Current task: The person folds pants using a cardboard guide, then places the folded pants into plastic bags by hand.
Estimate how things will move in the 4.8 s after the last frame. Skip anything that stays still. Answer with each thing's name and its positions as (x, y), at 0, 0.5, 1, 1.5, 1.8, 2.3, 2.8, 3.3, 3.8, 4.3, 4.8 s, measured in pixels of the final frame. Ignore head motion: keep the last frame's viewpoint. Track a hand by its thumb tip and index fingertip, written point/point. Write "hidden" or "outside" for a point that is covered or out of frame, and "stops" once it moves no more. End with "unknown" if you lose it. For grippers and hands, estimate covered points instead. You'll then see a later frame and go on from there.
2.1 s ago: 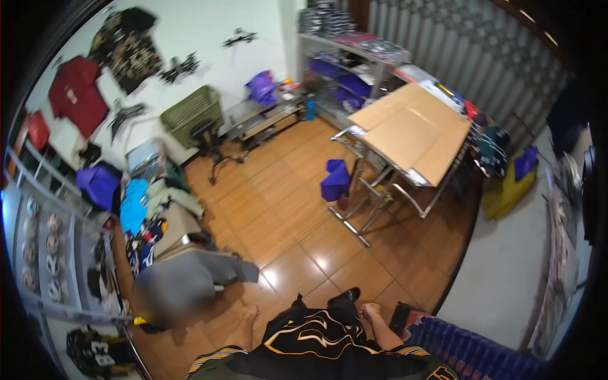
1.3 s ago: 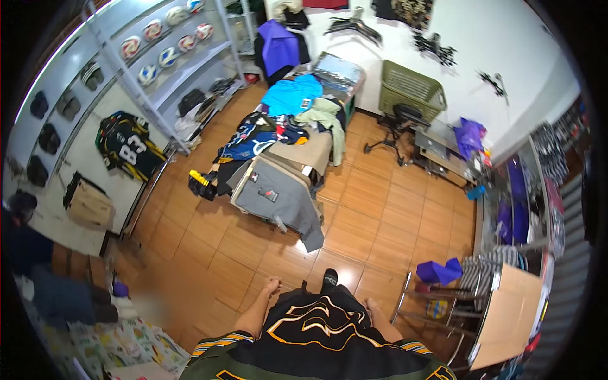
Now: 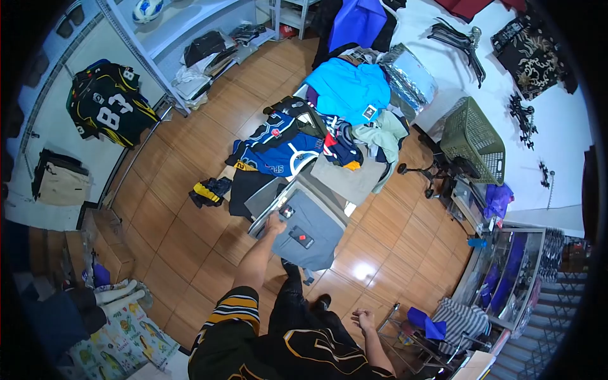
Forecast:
gray pants: (308, 231) (308, 236) (327, 248) (396, 317) (401, 348) (416, 369) outside outside (455, 376) stops
left hand: (285, 222)/(277, 213) (289, 221)/(281, 214) (326, 237)/(327, 227) (408, 342)/(415, 334) (421, 371)/(424, 369) (434, 366)/(435, 365) (474, 374)/(475, 371) outside (491, 368)/(489, 367) (481, 356)/(480, 358) (473, 368)/(471, 370)
right hand: (358, 311)/(356, 309) (356, 312)/(355, 309) (362, 321)/(360, 318) (400, 344)/(416, 333) (413, 372)/(424, 365) outside outside outside outside (462, 375)/(460, 379) (462, 377)/outside

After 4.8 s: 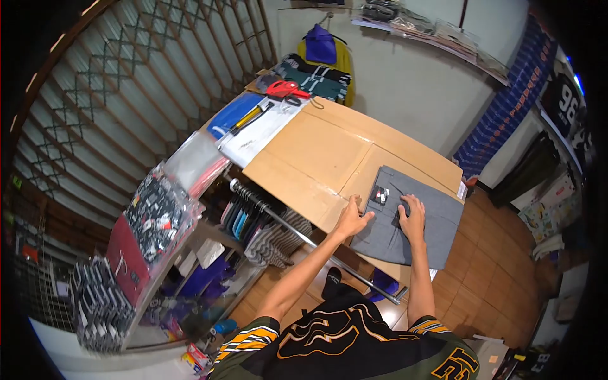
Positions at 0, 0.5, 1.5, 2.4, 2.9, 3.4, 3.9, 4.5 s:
gray pants: (409, 220) (404, 212) (345, 175) (339, 167) (345, 165) (345, 165) (354, 165) (294, 143)
cardboard folding board: (353, 171) (353, 171) (353, 171) (353, 171) (357, 175) (362, 179) (357, 165) (343, 156)
left hand: (372, 213)/(357, 197) (370, 190)/(363, 174) (268, 128)/(266, 120) (262, 124)/(260, 116) (343, 174)/(358, 154) (340, 191)/(370, 154) (338, 190)/(369, 150) (251, 133)/(247, 123)
right hand: (402, 207)/(404, 198) (411, 198)/(416, 189) (377, 179)/(396, 177) (368, 171)/(387, 169) (425, 230)/(440, 246) (444, 247)/(450, 263) (432, 217)/(432, 215) (319, 172)/(340, 164)

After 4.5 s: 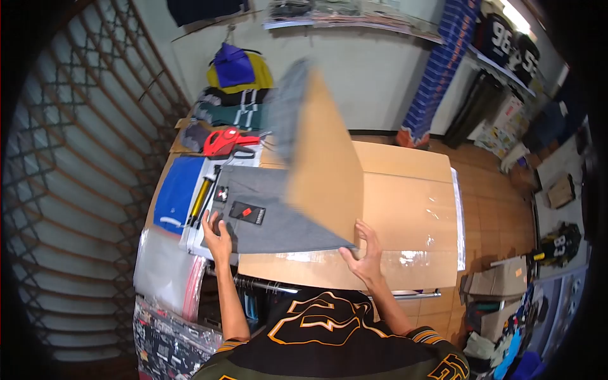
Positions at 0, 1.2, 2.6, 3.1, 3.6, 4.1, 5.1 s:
gray pants: (275, 209) (288, 209) (351, 216) (352, 216) (361, 215) (361, 215) (364, 212)
cardboard folding board: (350, 209) (357, 207) (362, 212) (362, 212) (366, 213) (367, 213) (377, 216)
left hand: (220, 223)/(207, 211) (228, 196)/(215, 194) (283, 202)/(276, 198) (283, 203)/(276, 198) (366, 217)/(360, 190) (374, 215)/(367, 190) (357, 241)/(362, 200)
right hand: (343, 247)/(360, 226) (366, 245)/(364, 256) (419, 218)/(425, 214) (420, 219)/(428, 215) (450, 241)/(468, 238) (449, 240)/(466, 238) (467, 244)/(458, 234)

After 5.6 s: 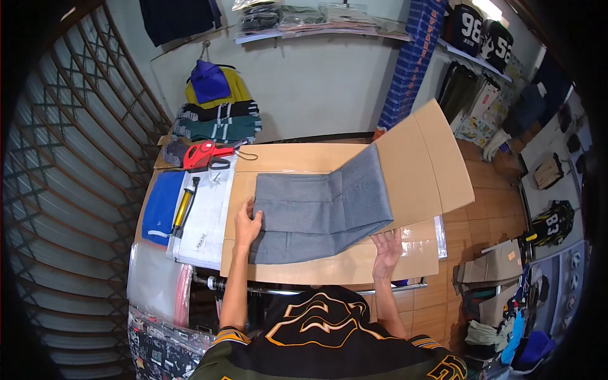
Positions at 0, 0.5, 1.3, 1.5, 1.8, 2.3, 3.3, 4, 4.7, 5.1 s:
gray pants: (321, 211) (278, 249) (287, 217) (291, 216) (296, 214) (296, 206) stops
cardboard folding board: (337, 211) (315, 206) (340, 208) (330, 210) stops
clear plastic bag: hidden hidden hidden hidden hidden hidden hidden (153, 284) (148, 282) (188, 235)
left hand: (257, 212)/(248, 197) (245, 214)/(240, 206) (256, 203)/(246, 200) (265, 202)/(253, 193) (266, 197)/(258, 186) (292, 181)/(296, 168) (241, 199)/(234, 191) (187, 283)/(177, 283) (164, 274)/(160, 274) (209, 228)/(206, 227)
right hand: (399, 238)/(394, 220) (294, 244)/(299, 222) (324, 235)/(327, 238) (319, 216)/(324, 206) (314, 210)/(317, 197) (307, 238)/(321, 220) (312, 243)/(322, 228) (296, 203)/(306, 182) (298, 203)/(310, 183) (329, 204)/(335, 193)

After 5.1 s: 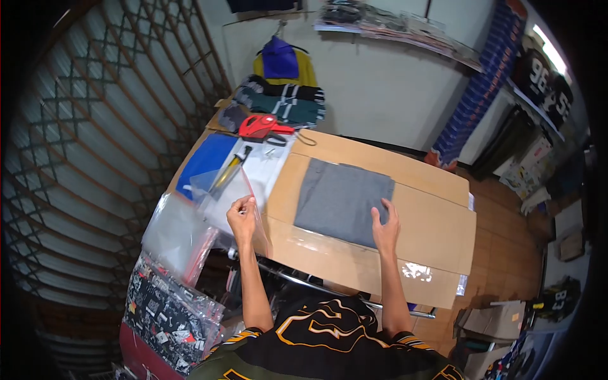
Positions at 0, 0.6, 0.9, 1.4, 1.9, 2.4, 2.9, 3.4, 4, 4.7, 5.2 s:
gray pants: (344, 201) (344, 201) (344, 201) (344, 201) (344, 201) (344, 201) (344, 201) (344, 201) (344, 201) (347, 201) (356, 208)
clear plastic bag: (228, 199) (378, 229) (399, 235) (449, 217) (493, 227) (477, 241) (475, 241) (463, 242) (447, 235) stops
left hand: (251, 198)/(248, 197) (415, 236)/(407, 239) (433, 253)/(426, 254) (445, 255)/(449, 248) (468, 212)/(468, 208) (477, 211)/(473, 205) (472, 206)/(468, 203) (452, 201)/(452, 199) (416, 189)/(416, 186) (376, 195)/(383, 182) (387, 215)/(399, 198)
right hand: (375, 209)/(384, 201) (435, 232)/(442, 219) (447, 235)/(450, 221) (477, 248)/(478, 244) (487, 270)/(489, 269) (473, 271)/(477, 272) (471, 275)/(473, 277) (446, 273)/(447, 275) (403, 263)/(404, 266) (410, 241)/(415, 238) (420, 221)/(421, 227)

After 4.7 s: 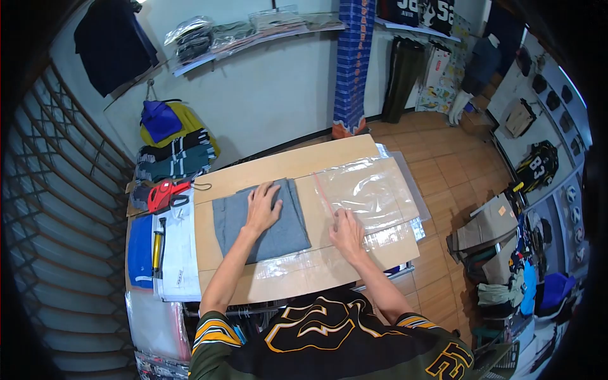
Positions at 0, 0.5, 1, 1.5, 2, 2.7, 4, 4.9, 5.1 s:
gray pants: (260, 220) (271, 222) (287, 216) (288, 214) (294, 215) (315, 211) (375, 197) (383, 191) (381, 195)
left hand: (280, 202)/(278, 187) (300, 214)/(302, 192) (318, 207)/(319, 187) (319, 198)/(317, 180) (302, 202)/(295, 186) (307, 231)/(290, 212) (354, 238)/(348, 203) (339, 225)/(331, 204) (328, 230)/(321, 213)
right hand: (334, 224)/(338, 218) (332, 201)/(338, 206) (330, 205)/(336, 207) (334, 227)/(336, 225) (333, 228)/(337, 228) (332, 224)/(336, 224) (382, 236)/(383, 237) (426, 197)/(438, 188) (415, 188)/(416, 187)

